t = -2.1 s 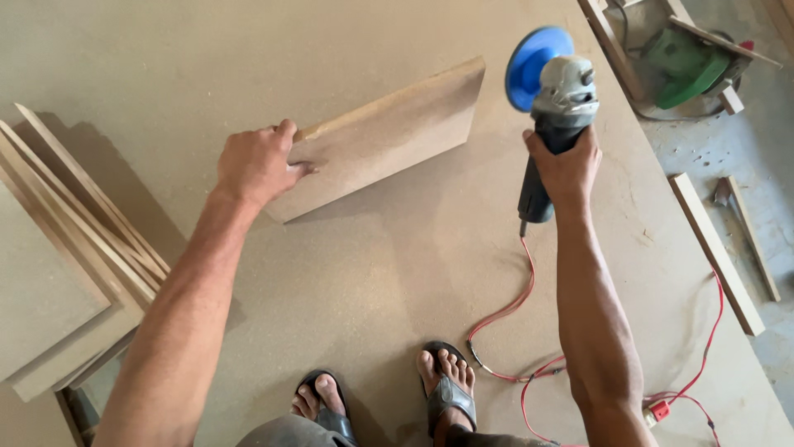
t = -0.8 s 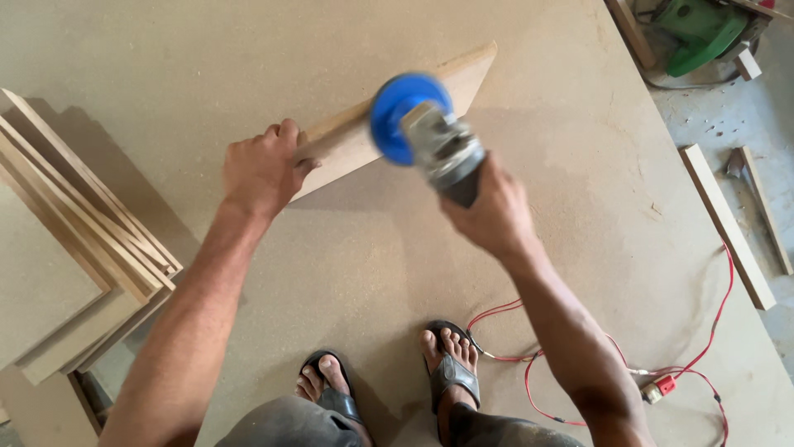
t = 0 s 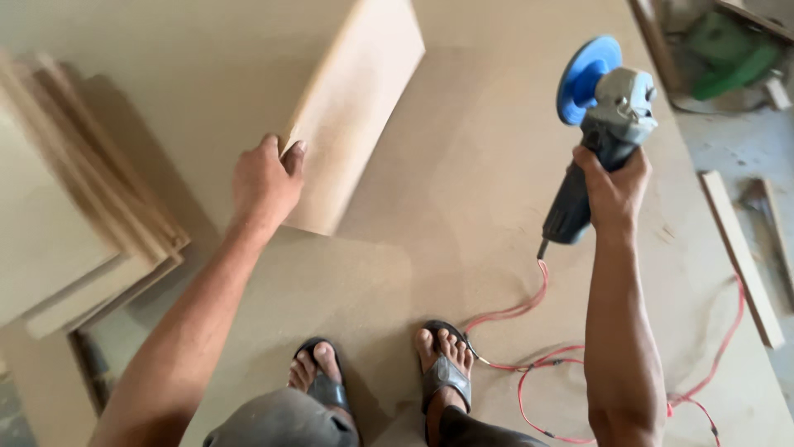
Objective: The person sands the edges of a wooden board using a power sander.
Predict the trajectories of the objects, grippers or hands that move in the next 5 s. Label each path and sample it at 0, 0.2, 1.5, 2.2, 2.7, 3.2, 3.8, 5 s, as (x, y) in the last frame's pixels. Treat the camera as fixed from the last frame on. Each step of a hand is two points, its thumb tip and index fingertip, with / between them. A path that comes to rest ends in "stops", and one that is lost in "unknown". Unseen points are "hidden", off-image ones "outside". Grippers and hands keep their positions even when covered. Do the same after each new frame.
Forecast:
rectangular wooden board: (351, 112) (329, 108) (320, 99) (370, 158) (345, 159) (309, 132) (339, 195) (341, 199)
power sander with blue disc: (605, 137) (607, 142) outside (651, 163) (658, 204) (653, 190) (582, 160) (473, 197)
left hand: (305, 147)/(285, 157) (312, 151)/(306, 184) (289, 125)/(282, 103) (342, 206)/(356, 158) (334, 182)/(353, 145) (301, 188)/(321, 137) (316, 228)/(327, 194) (325, 232)/(320, 201)
right hand: (580, 151)/(597, 140) (579, 157)/(595, 143) outside (640, 180)/(635, 178) (643, 210)/(638, 207) (653, 198)/(636, 188) (564, 188)/(581, 175) (474, 230)/(499, 198)

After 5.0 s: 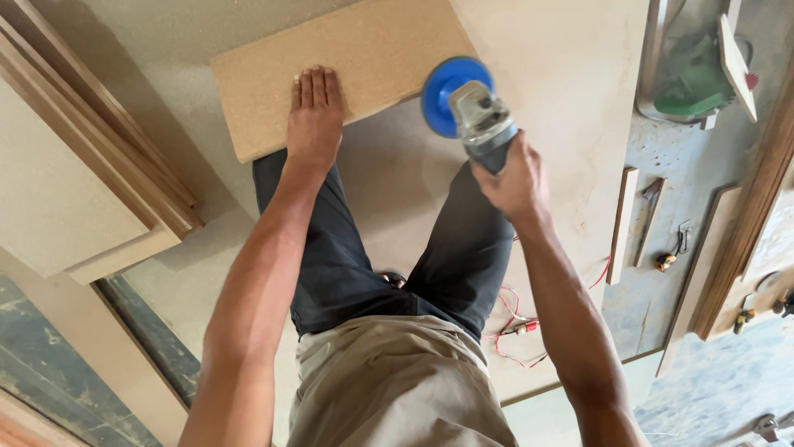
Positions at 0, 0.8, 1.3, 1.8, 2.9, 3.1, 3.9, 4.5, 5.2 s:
rectangular wooden board: (347, 72) (350, 84) (351, 81) (350, 79) (358, 77) (358, 77) (361, 73) (362, 72) (363, 63)
power sander with blue disc: (484, 128) (433, 149) (491, 130) (538, 118) (492, 126) (527, 109) (435, 135) (525, 101) (455, 111)
left hand: (326, 104)/(324, 70) (336, 109)/(331, 77) (335, 110)/(331, 79) (335, 130)/(326, 77) (325, 114)/(319, 76) (326, 118)/(320, 77) (327, 122)/(320, 77) (322, 116)/(320, 89) (322, 109)/(320, 84)
right hand: (474, 159)/(504, 136) (434, 185)/(460, 158) (479, 162)/(508, 143) (515, 143)/(546, 118) (480, 160)/(510, 140) (509, 141)/(532, 122) (440, 178)/(466, 148) (504, 137)/(530, 114) (455, 154)/(480, 116)

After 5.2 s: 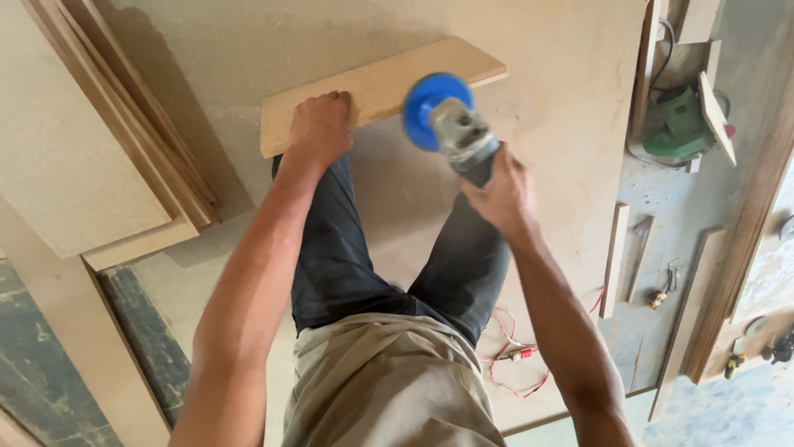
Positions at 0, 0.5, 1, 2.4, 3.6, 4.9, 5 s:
power sander with blue disc: (465, 139) (541, 120) (430, 138) (423, 138) (426, 151) (440, 146) (430, 148)
left hand: (341, 130)/(341, 108) (344, 128)/(337, 110) (324, 114)/(324, 108) (325, 117)/(324, 111) (340, 133)/(332, 90) (342, 133)/(334, 101) (343, 134)/(335, 103)
right hand: (463, 178)/(487, 145) (520, 148)/(550, 123) (432, 172)/(457, 137) (438, 176)/(453, 132) (432, 189)/(455, 165) (441, 181)/(467, 159) (436, 188)/(461, 164)

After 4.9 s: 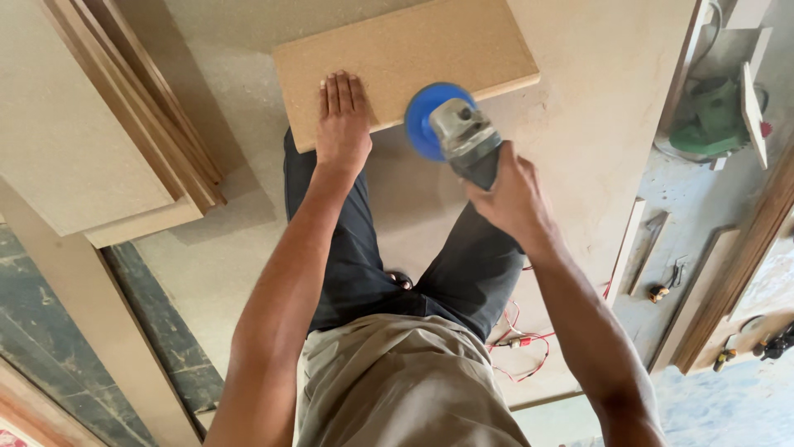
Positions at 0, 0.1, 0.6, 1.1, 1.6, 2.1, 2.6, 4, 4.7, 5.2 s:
power sander with blue disc: (466, 140) (455, 141) (573, 121) (540, 123) (453, 149) (593, 122) (461, 146) (465, 146) (598, 122) (446, 150)
right hand: (464, 179)/(494, 157) (458, 186)/(487, 161) (555, 150)/(588, 128) (524, 162)/(553, 129) (460, 190)/(488, 166) (572, 149)/(602, 135) (461, 186)/(486, 162) (465, 186)/(494, 164) (577, 140)/(603, 128) (449, 192)/(479, 166)

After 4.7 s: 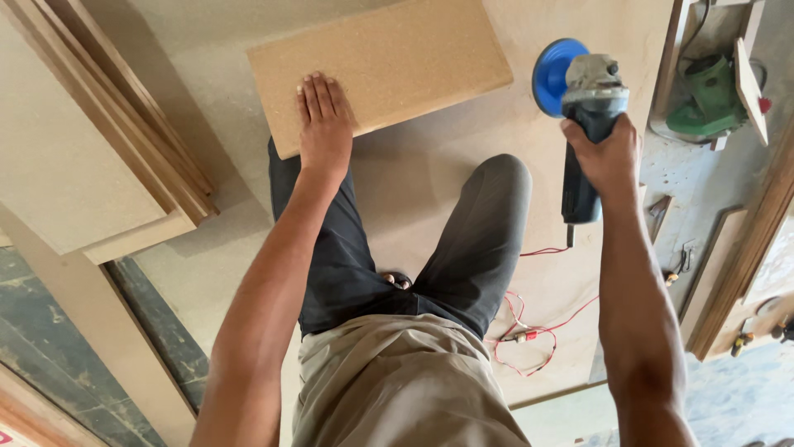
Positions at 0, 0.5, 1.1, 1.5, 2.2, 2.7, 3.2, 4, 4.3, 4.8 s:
rectangular wooden board: (380, 70) (387, 67) (385, 69) (384, 70) (390, 71) (383, 55) (371, 47) (370, 19) outside (357, 79)
power sander with blue disc: (589, 109) (430, 149) (458, 138) (527, 120) (604, 103) (610, 139) (597, 139) (618, 119) (621, 114) (628, 162)
left hand: (336, 113)/(327, 78) (339, 113)/(328, 77) (336, 120)/(328, 79) (332, 125)/(325, 78) (328, 130)/(324, 84) (350, 121)/(351, 73) (378, 138)/(404, 94) (242, 67)/(260, 21) (288, 89)/(287, 46) (422, 137)/(432, 87)
right hand: (568, 129)/(596, 115) (436, 192)/(466, 164) (452, 188)/(485, 153) (502, 160)/(534, 132) (571, 133)/(609, 110) (587, 154)/(601, 144) (578, 150)/(590, 140) (600, 137)/(607, 125) (611, 132)/(608, 122) (604, 168)/(618, 156)

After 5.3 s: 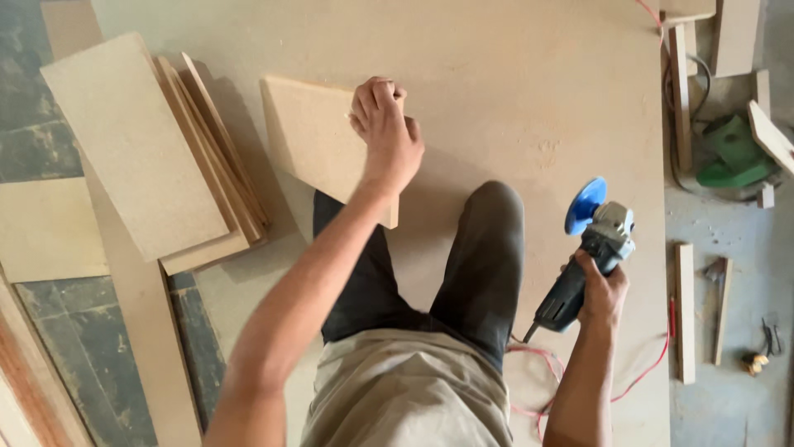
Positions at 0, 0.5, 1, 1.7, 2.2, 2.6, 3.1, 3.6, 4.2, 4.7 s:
rectangular wooden board: (333, 143) (345, 54) (377, 119) (402, 118) (402, 118) (409, 110) (407, 109) (395, 113) (408, 107) (398, 109)
power sander with blue disc: (595, 251) (611, 225) (622, 213) (619, 210) (428, 109) (333, 129) (346, 128) (511, 88) (345, 129) (447, 103)
left hand: (407, 120)/(403, 95) (440, 38)/outside (489, 135)/(485, 103) (320, 132)/(309, 118) (320, 140)/(317, 133) stops
right hand: (580, 250)/(585, 246) (595, 231)/(602, 226) (605, 219)/(612, 215) (615, 219)/(613, 202) (416, 144)/(438, 114) (340, 162)/(362, 138) (358, 161)/(377, 132) (493, 118)/(521, 101) (355, 160)/(371, 125) (436, 137)/(464, 109)

